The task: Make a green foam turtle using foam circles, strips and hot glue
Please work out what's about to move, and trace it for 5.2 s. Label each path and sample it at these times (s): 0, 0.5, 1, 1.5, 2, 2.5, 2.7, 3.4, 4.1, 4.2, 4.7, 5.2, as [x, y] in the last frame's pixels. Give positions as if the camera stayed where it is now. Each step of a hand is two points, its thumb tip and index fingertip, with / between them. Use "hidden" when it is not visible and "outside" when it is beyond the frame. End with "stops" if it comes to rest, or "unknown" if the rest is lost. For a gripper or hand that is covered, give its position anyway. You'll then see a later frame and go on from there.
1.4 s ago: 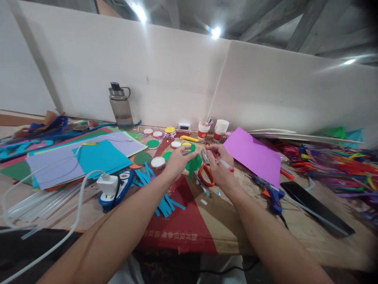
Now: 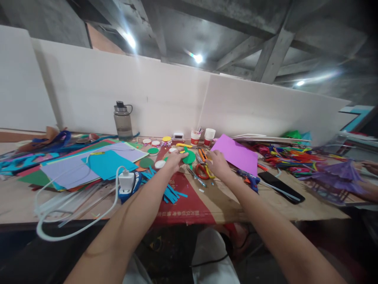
green foam turtle: [189, 158] [190, 155] [191, 154] [192, 152] [194, 151] [194, 152] [194, 153] [193, 154] [182, 146] [182, 147] [170, 138] [160, 134]
left hand: [191, 153]/[187, 149] [185, 145]/[187, 151] [185, 146]/[194, 149] [191, 154]/[192, 148] [194, 151]/[194, 147] [194, 151]/[191, 154] [193, 151]/[191, 154] [195, 155]/[193, 154] [180, 146]/[181, 145] [179, 145]/[179, 143] [166, 132]/[168, 134] [155, 129]/[158, 133]
right hand: [207, 162]/[206, 154] [185, 162]/[189, 149] [185, 161]/[191, 149] [187, 159]/[192, 144] [199, 151]/[196, 150] [197, 150]/[196, 153] [197, 151]/[196, 149] [191, 162]/[192, 147] [201, 152]/[199, 153] [203, 151]/[201, 152] [179, 172]/[179, 176] [172, 184]/[172, 184]

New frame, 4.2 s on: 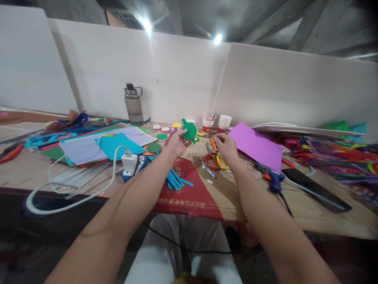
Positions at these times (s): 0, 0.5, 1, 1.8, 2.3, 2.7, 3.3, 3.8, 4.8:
green foam turtle: [190, 131] [176, 120] [165, 116] [173, 120] [183, 127] [190, 151] [190, 154] stops
blue foam strip: hidden hidden hidden [179, 164] [209, 131] [214, 144] [201, 136] [198, 139] [188, 123]
left hand: [187, 129]/[187, 128] [172, 114]/[175, 116] [160, 109]/[163, 114] [170, 112]/[172, 115] [184, 124]/[180, 125] [193, 151]/[188, 147] [203, 139]/[201, 139] [201, 133]/[198, 136] [196, 128]/[195, 129]
right hand: [214, 137]/[211, 138] [184, 159]/[184, 162] [177, 170]/[177, 170] [180, 166]/[178, 167] [208, 140]/[209, 142] [207, 136]/[209, 139] [201, 138]/[201, 139] [201, 141]/[201, 140] [203, 135]/[200, 139]

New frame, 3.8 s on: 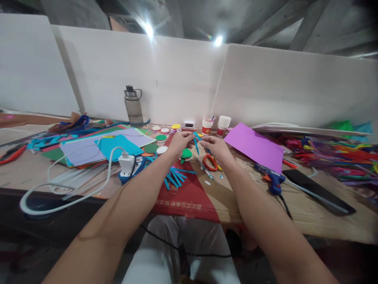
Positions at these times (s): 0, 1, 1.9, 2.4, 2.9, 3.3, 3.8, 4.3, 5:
blue foam strip: [196, 140] [186, 124] [192, 126] [193, 129] [191, 124] [207, 136] [210, 138] stops
left hand: [199, 134]/[196, 137] [194, 129]/[193, 131] [195, 126]/[195, 128] [194, 132]/[195, 133] [195, 129]/[194, 131] [208, 145]/[207, 146] [209, 148]/[210, 149] [212, 138]/[212, 146] [214, 145]/[209, 151]
right hand: [199, 142]/[199, 141] [201, 137]/[198, 140] [192, 147]/[191, 141] [197, 142]/[194, 141] [195, 140]/[196, 143] [206, 133]/[207, 135] [210, 131]/[215, 131] stops

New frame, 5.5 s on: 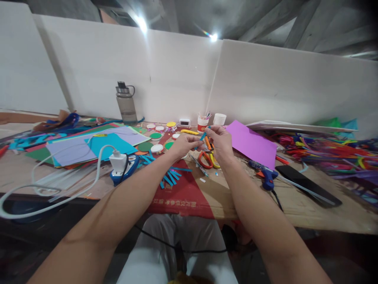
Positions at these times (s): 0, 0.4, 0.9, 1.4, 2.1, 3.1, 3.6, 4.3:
blue foam strip: [204, 136] [204, 135] [200, 133] [191, 132] [187, 133] [185, 135] [175, 128] [178, 129]
scissors with red and yellow handles: [206, 156] [206, 156] [206, 156] [206, 156] [206, 156] [203, 142] [202, 136] [195, 140]
left hand: [207, 143]/[203, 148] [206, 143]/[201, 147] [197, 137]/[195, 140] [186, 123]/[182, 125] [184, 120]/[182, 121] [184, 125]/[184, 126] [173, 121]/[176, 122] [176, 123]/[178, 124]
right hand: [206, 128]/[209, 130] [206, 129]/[210, 130] [207, 129]/[210, 130] [196, 138]/[199, 139] [191, 144]/[193, 146] unknown

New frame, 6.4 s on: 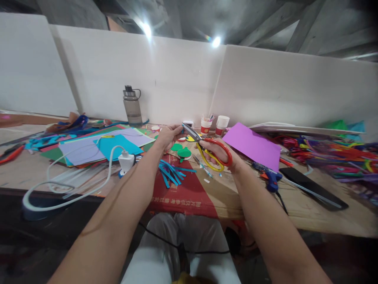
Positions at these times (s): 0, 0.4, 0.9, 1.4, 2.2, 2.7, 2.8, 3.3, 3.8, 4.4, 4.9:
blue foam strip: [182, 130] [184, 136] [193, 140] [201, 143] [206, 139] [204, 140] [204, 141] [203, 142] [203, 142] [203, 145] [201, 140]
scissors with red and yellow handles: [201, 141] [209, 153] [209, 156] [212, 160] stops
left hand: [186, 126]/[185, 128] [184, 125]/[185, 127] [197, 128]/[195, 130] [204, 132]/[203, 136] [208, 143]/[202, 146] [210, 141]/[204, 145] [210, 140]/[205, 144] [205, 137]/[205, 142] stops
right hand: [200, 141]/[198, 149] [203, 151]/[207, 153] [206, 150]/[206, 151] [199, 142]/[202, 146] [204, 138]/[206, 140] [205, 138]/[205, 138] [205, 139]/[205, 138] [207, 139]/[202, 140] [208, 138]/[202, 141] [208, 139]/[202, 142] [206, 137]/[203, 135]

